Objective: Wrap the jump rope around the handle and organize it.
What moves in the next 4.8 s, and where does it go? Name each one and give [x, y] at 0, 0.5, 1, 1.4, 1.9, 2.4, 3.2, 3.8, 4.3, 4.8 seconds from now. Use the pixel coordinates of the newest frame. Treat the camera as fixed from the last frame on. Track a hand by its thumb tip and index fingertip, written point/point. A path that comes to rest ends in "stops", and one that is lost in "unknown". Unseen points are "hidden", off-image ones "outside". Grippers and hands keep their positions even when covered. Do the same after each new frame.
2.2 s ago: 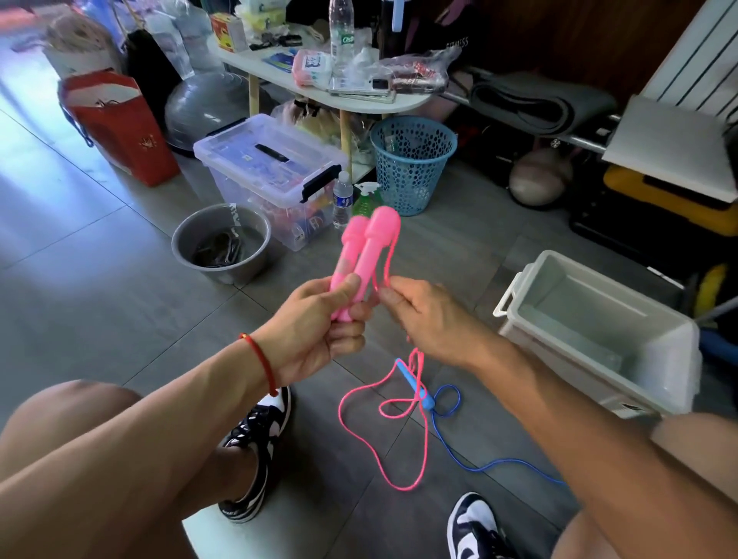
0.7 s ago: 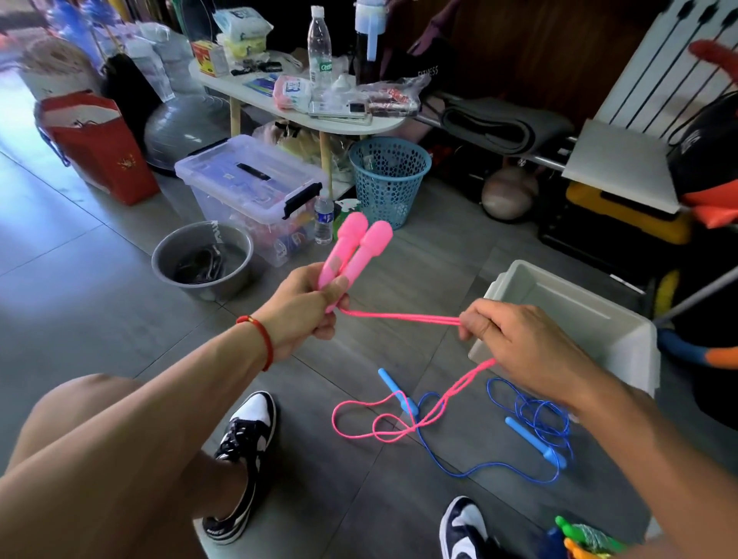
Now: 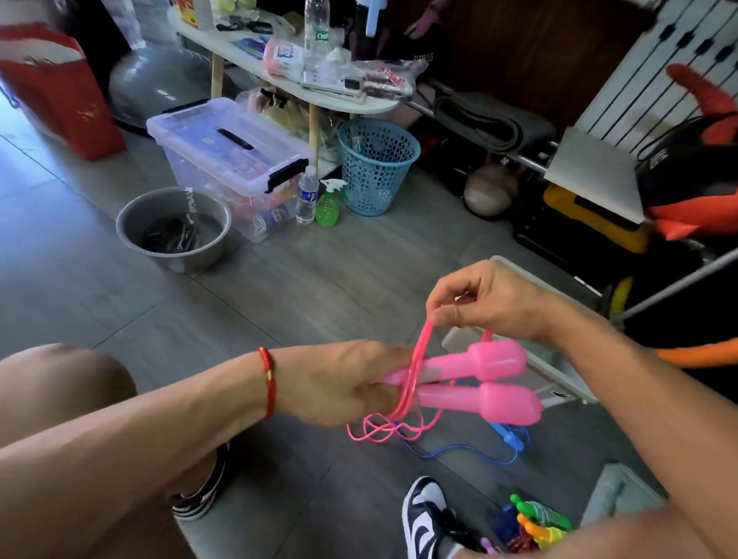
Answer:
pink jump rope: [447, 383] [361, 319] [338, 319] [354, 341] [409, 446] [417, 399] [362, 323] [417, 319] [390, 333] [368, 306]
left hand: [398, 392]/[415, 387] [351, 333]/[344, 319] [321, 328]/[313, 313] [316, 351]/[325, 360] [363, 427]/[381, 429] [375, 380]/[380, 350] [326, 338]/[342, 337] [368, 344]/[390, 296] [389, 332]/[401, 347] [372, 316]/[359, 324]
right hand: [425, 323]/[429, 321] [374, 365]/[376, 398] [380, 403]/[378, 382] [413, 404]/[418, 406] [406, 341]/[418, 332] [406, 380]/[399, 381] [372, 375]/[357, 401] [404, 308]/[397, 340] [388, 345]/[380, 352] [400, 353]/[394, 386]

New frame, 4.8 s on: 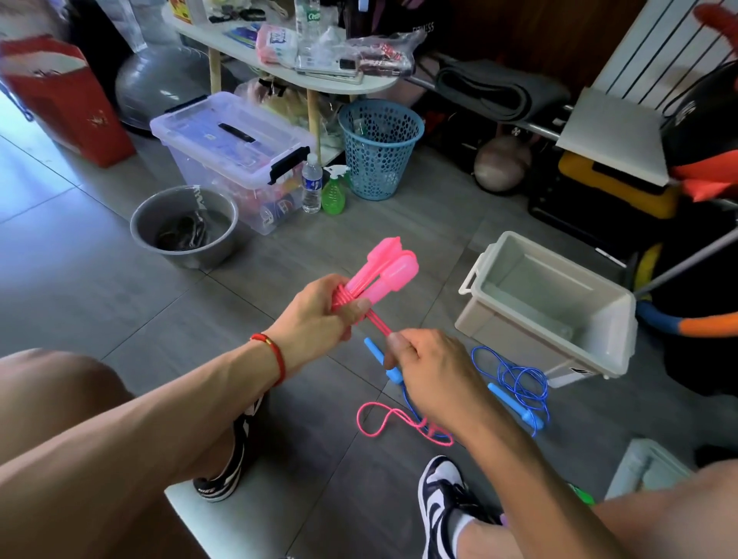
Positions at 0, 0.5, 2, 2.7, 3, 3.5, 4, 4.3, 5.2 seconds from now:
pink jump rope: [363, 288] [377, 326] [360, 289] [417, 390] [431, 374] [377, 298] [371, 308] [398, 308] [359, 298]
left hand: [368, 299]/[356, 307] [377, 343]/[372, 324] [367, 308]/[356, 279] [428, 411]/[407, 368] [420, 406]/[418, 356] [396, 332]/[372, 283] [381, 339]/[365, 308] [381, 334]/[382, 301] [364, 302]/[358, 313]
right hand: [397, 333]/[392, 366] [445, 410]/[429, 370] [403, 347]/[402, 354] [421, 348]/[425, 344] [432, 352]/[431, 352] [401, 336]/[395, 361] [405, 349]/[392, 373] [401, 305]/[399, 348] [392, 343]/[405, 365]

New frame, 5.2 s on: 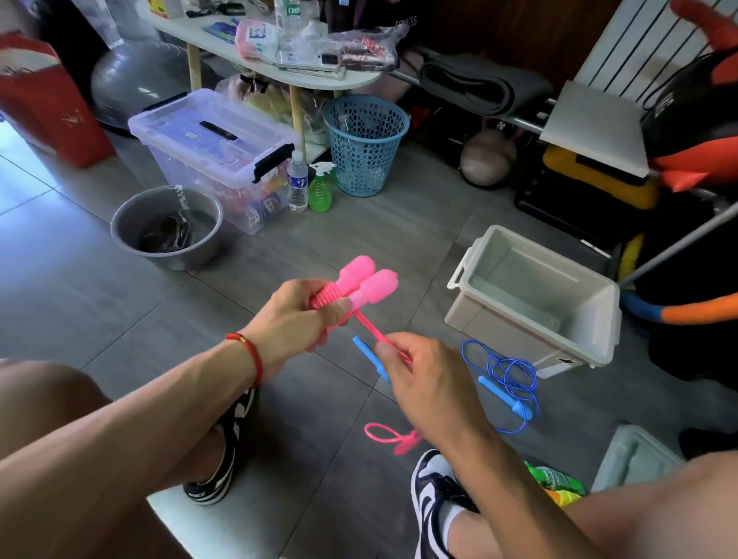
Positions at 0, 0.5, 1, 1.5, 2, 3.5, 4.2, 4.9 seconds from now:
pink jump rope: [344, 296] [380, 359] [401, 398] [350, 319] [362, 320] [382, 318] [360, 318] [388, 334]
left hand: [349, 300]/[344, 311] [389, 373]/[378, 353] [413, 436]/[399, 393] [365, 343]/[351, 339] [370, 340]/[367, 299] [375, 335]/[376, 296] [365, 323]/[368, 329] [394, 356]/[398, 301]
right hand: [378, 340]/[391, 362] [388, 350]/[411, 344] [414, 359]/[417, 354] [383, 355]/[371, 378] [383, 339]/[375, 365] [396, 297]/[392, 355] [378, 321]/[375, 371] [394, 321]/[401, 367]

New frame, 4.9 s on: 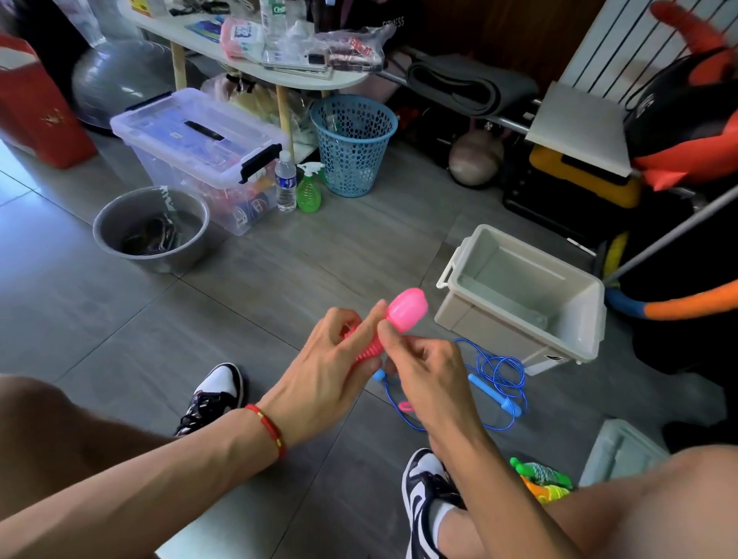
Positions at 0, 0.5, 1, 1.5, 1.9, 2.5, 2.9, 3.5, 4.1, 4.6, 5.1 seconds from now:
pink jump rope: [375, 334] [364, 342] [337, 321] [370, 369] [393, 402] [363, 320] [373, 331] [374, 333] [373, 334] [350, 316] [345, 297]
left hand: [380, 356]/[384, 301] [365, 348]/[381, 337] [339, 323]/[345, 327] [368, 373]/[365, 357] [386, 418]/[395, 378] [356, 351]/[357, 302] [371, 341]/[367, 324] [363, 330]/[380, 358] [363, 283]/[367, 334] [369, 300]/[372, 298] [355, 280]/[353, 227]
right hand: [380, 321]/[388, 367] [362, 342]/[394, 383] [390, 380]/[392, 387] [378, 359]/[389, 360] [401, 365]/[394, 353] [376, 348]/[363, 367] [381, 360]/[389, 386] [372, 351]/[375, 341] [373, 313]/[370, 291] [374, 291]/[373, 293] [369, 282]/[369, 270]

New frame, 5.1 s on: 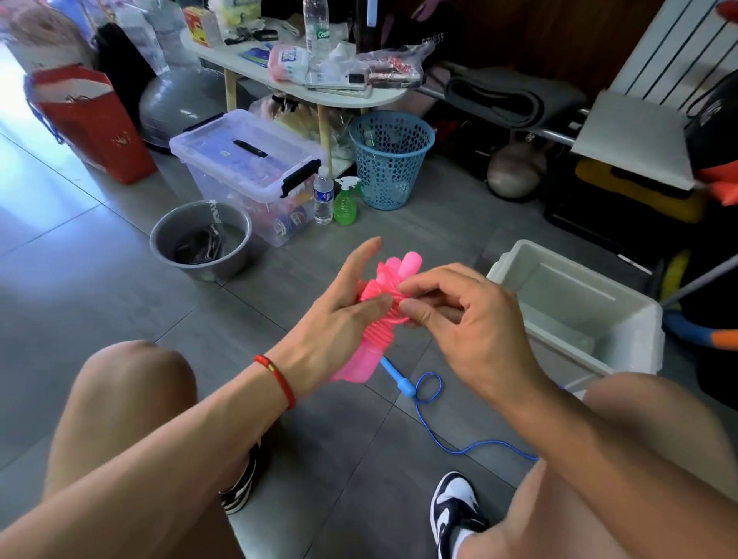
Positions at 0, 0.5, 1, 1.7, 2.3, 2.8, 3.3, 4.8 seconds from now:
pink jump rope: [378, 316] [382, 311] [376, 282] [355, 309] [361, 304] [368, 302] [374, 303] [380, 337]
left hand: [388, 299]/[388, 246] [389, 296]/[391, 277] [376, 291]/[375, 268] [367, 294]/[362, 270] [369, 292]/[376, 266] [382, 289]/[375, 285] [385, 298]/[384, 265] [395, 316]/[386, 316]
right hand: [403, 302]/[403, 290] [402, 294]/[400, 278] [393, 286]/[400, 285] [385, 294]/[378, 285] [376, 310]/[385, 299] [385, 297]/[385, 281] [388, 305]/[393, 289] [395, 335]/[400, 327]

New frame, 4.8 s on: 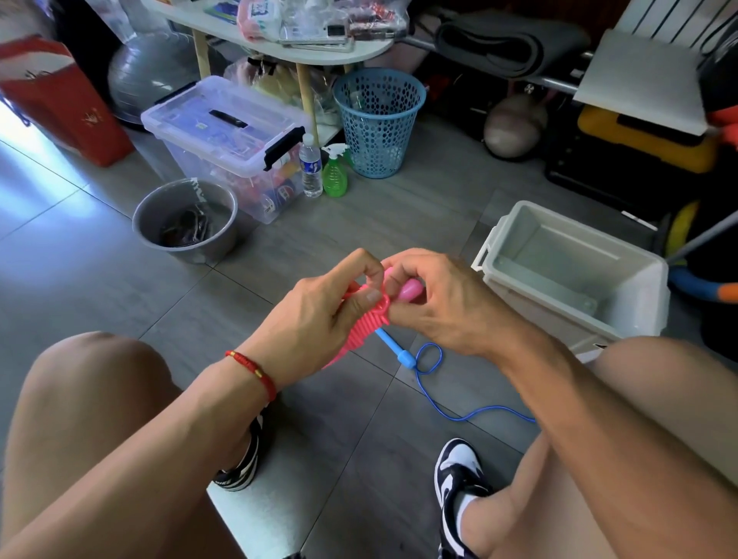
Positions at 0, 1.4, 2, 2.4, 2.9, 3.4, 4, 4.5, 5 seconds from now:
pink jump rope: [367, 313] [385, 283] [373, 290] [390, 286] [388, 282] [375, 270] [376, 269] [368, 273] [374, 280]
left hand: [381, 290]/[372, 291] [386, 288]/[402, 260] [375, 276]/[377, 266] [389, 278]/[391, 275] [389, 275]/[391, 267] [385, 273]/[372, 243] [406, 262]/[380, 259] [397, 269]/[355, 288] [405, 276]/[373, 290]
right hand: [384, 310]/[388, 302] [398, 264]/[409, 269] [389, 289]/[391, 276] [399, 278]/[402, 277] [394, 277]/[400, 281] [420, 266]/[431, 276] [423, 252]/[427, 242] [422, 262]/[411, 256] [405, 292]/[395, 272]

